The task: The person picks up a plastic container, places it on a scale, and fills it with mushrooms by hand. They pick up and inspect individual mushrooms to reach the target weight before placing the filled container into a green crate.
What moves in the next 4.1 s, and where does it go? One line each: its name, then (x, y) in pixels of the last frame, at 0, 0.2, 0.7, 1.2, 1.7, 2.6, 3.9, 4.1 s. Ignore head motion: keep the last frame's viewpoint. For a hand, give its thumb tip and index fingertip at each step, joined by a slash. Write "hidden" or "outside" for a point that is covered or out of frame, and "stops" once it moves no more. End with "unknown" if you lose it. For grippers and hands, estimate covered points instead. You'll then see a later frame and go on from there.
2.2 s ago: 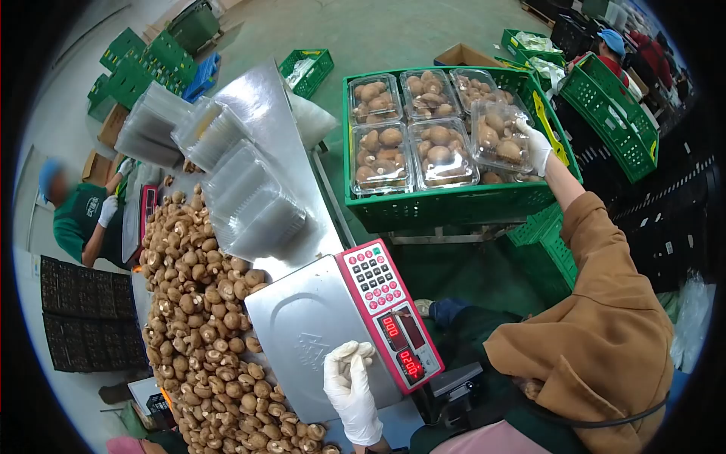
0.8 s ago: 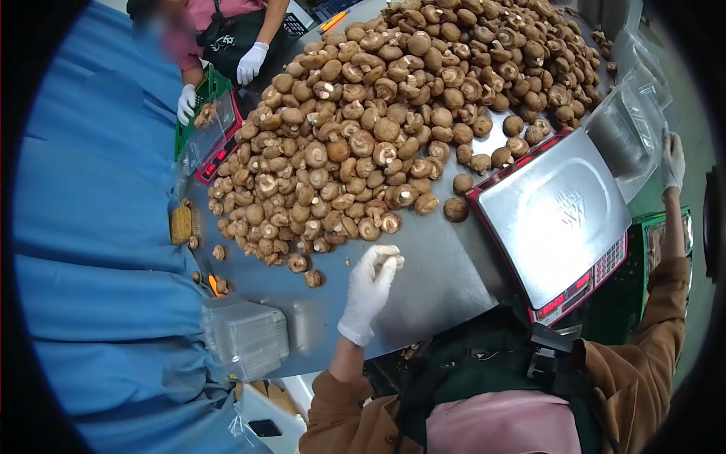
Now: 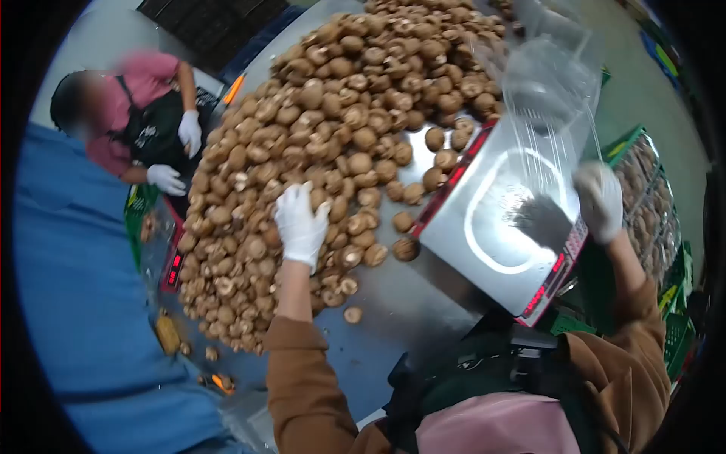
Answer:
clear plastic clamshell container: (550, 142) (526, 193) stops
brown shiitake mushroom: hidden (300, 193) (310, 273) (294, 333) hidden hidden hidden hidden
brown shiitake mushroom: hidden hidden hidden hidden hidden (268, 270) (564, 206) (563, 206)
handful of shiitake mushrooms: hidden hidden hidden hidden (263, 278) (200, 240) (538, 201) (535, 202)
left hand: (323, 204)/(308, 185) (323, 207)/(312, 182) (289, 286)/(297, 246) (286, 313)/(294, 314) (232, 268)/(242, 255) (209, 250)/(195, 237) (556, 231)/(551, 196) (541, 232)/(546, 184)
right hand: (580, 183)/(580, 178) (563, 250)/(562, 236) (464, 328)/(455, 323) (382, 338)/(374, 333) (337, 300)/(332, 297) (252, 261)/(244, 264) (576, 212)/(565, 192) (561, 207)/(558, 184)

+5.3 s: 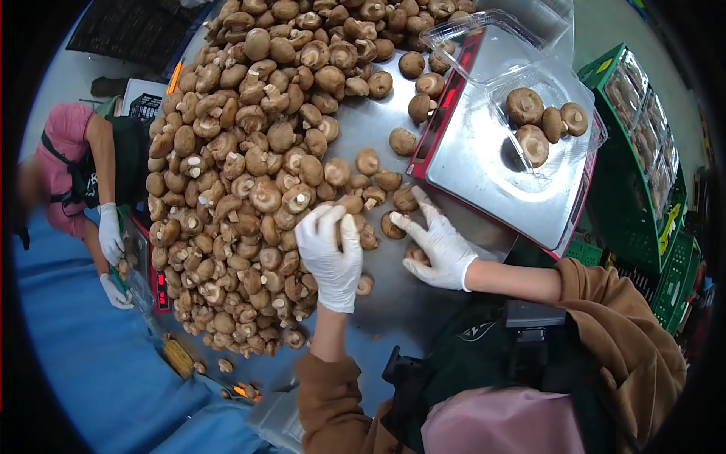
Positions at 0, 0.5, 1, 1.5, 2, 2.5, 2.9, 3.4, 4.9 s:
handful of shiitake mushrooms: (347, 209) (411, 97) (262, 245) (324, 176) (318, 271) (347, 251) (560, 107) (540, 118) (540, 118)
brown shiitake mushroom: hidden hidden hidden hidden (378, 233) (432, 240) (588, 117) (574, 135) (574, 135)
left hand: (348, 217)/(339, 205) (426, 102)/(415, 86) (244, 234)/(243, 207) (346, 198)/(339, 187) (278, 266)/(299, 232) (318, 245)/(331, 200) (583, 139)/(576, 71) (386, 154)/(350, 135) (338, 194)/(341, 164)
right hand: (407, 260)/(395, 215) (402, 275)/(377, 238) (408, 240)/(397, 224) (400, 232)/(388, 206) (392, 221)/(368, 226) (466, 217)/(417, 230) (587, 96)/(579, 70) (615, 100)/(600, 83) (389, 175)/(385, 153)

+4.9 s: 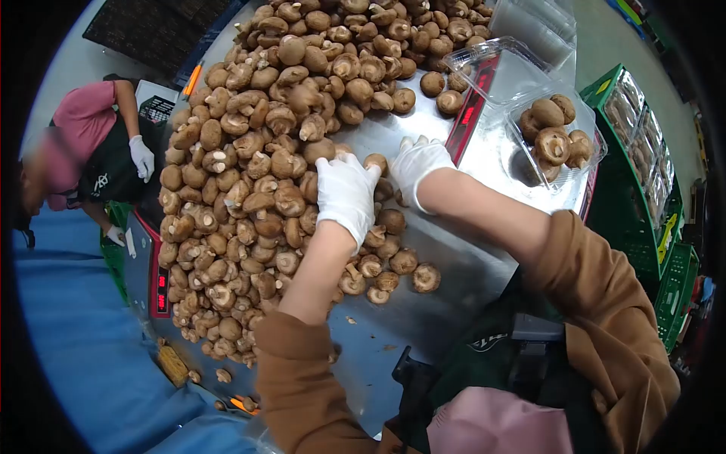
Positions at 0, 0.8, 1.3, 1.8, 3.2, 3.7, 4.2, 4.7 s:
handful of shiitake mushrooms: (344, 159) (267, 196) (294, 226) (413, 232) (583, 126) (541, 129) (417, 126) (463, 139)
handful of shiitake mushrooms: hidden (353, 100) (339, 153) (492, 197) (611, 138) (606, 145) (637, 154) (640, 181)
left hand: (363, 201)/(367, 171) (275, 211)/(255, 181) (260, 231)/(270, 197) (373, 224)/(389, 178) (579, 135)/(588, 104) (537, 135)/(541, 105) (405, 63)/(407, 61) (482, 87)/(464, 78)
right hand: (413, 183)/(408, 164) (352, 97)/(360, 71) (331, 131)/(329, 144) (506, 157)/(473, 165) (602, 128)/(592, 122) (596, 138)/(593, 130) (641, 129)/(626, 126) (640, 163)/(634, 152)

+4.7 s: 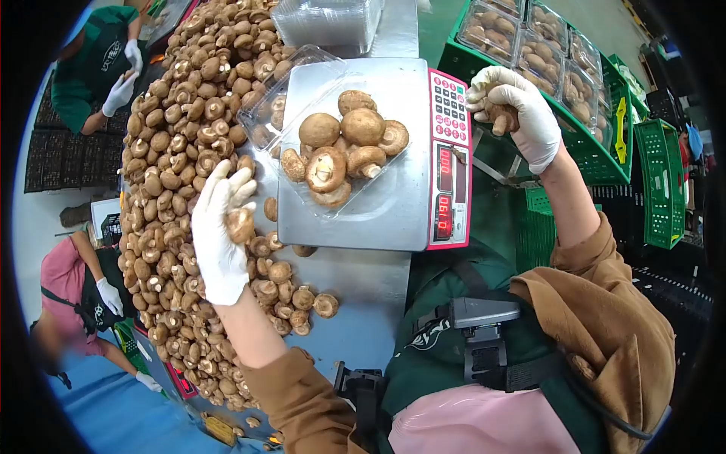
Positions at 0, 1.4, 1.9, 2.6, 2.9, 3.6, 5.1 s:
clear plastic clamshell container: (329, 136) (329, 136) (329, 136) (326, 138) (344, 153) (340, 144) (620, 116)
handful of shiitake mushrooms: (239, 225) (300, 229) (225, 261) hidden hidden hidden hidden
handful of shiitake mushrooms: (501, 116) (274, 169) (231, 228) hidden hidden hidden hidden
left hand: (224, 179)/(228, 164) (283, 168)/(270, 121) (249, 242)/(210, 203) (224, 216)/(213, 196) (315, 216)/(294, 199) (228, 251)/(215, 237) (551, 135)/(536, 114)
right hand: (491, 93)/(475, 84) (263, 125)/(251, 113) (244, 180)/(229, 117) (351, 0)/(317, 43) (412, 117)/(401, 101) (471, 64)/(461, 69) (616, 110)/(636, 98)

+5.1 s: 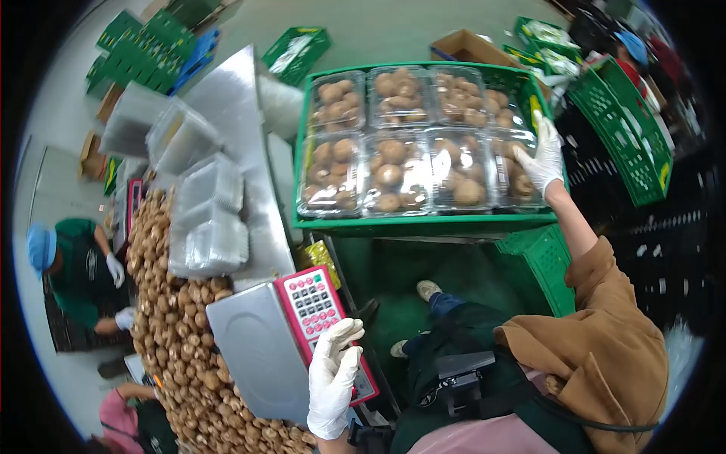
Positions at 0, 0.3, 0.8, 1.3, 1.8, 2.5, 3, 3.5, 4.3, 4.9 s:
clear plastic clamshell container: (516, 170) (474, 191) hidden hidden hidden hidden hidden hidden hidden hidden
clear plastic clamshell container: (210, 218) (210, 218) (213, 211) (197, 253) (253, 385) stops
brown shiitake mushroom: hidden hidden (310, 437) (310, 437) (310, 437) (310, 437) (310, 437) (357, 433) (330, 448) (335, 453)
left hand: (358, 350)/(349, 321) (331, 389)/(319, 366) outside outside outside/(270, 453) outside outside outside outside outside
right hand: (517, 147)/(537, 109) (252, 229)/(252, 222) (200, 231)/(208, 226) (221, 275)/(209, 269) (286, 418)/(261, 421) outside outside (357, 450)/outside outside outside

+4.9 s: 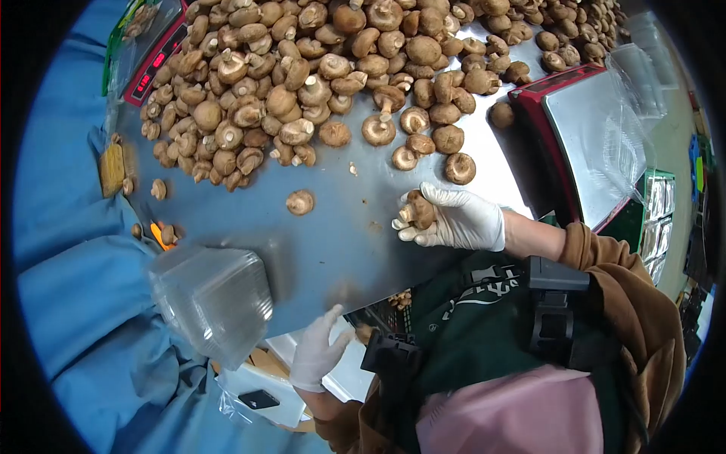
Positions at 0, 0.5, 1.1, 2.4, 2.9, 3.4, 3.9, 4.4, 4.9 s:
brown shiitake mushroom: (419, 210) (413, 219) (371, 230) hidden hidden hidden hidden hidden hidden
brown shiitake mushroom: (459, 168) (459, 168) (459, 168) (450, 136) (447, 146) (437, 167) (446, 167) (411, 196) hidden
handful of shiitake mushrooms: hidden hidden hidden hidden (379, 150) (398, 203) (406, 210) (393, 225) hidden
left hand: (347, 332)/(339, 309) (428, 240)/(400, 192) (330, 219)/(355, 202) (378, 238)/(373, 206) (381, 145)/(367, 119) (377, 181)/(391, 168) (389, 184)/(408, 172) (408, 216)/(404, 181) (370, 227)/(377, 209)
right hand: (426, 180)/(405, 202) (446, 168)/(427, 208) (479, 186)/(480, 177) (455, 147)/(449, 127) (471, 136)/(445, 134) (440, 182)/(441, 149) (452, 191)/(448, 141) (460, 189)/(442, 147) (455, 131)/(446, 106)

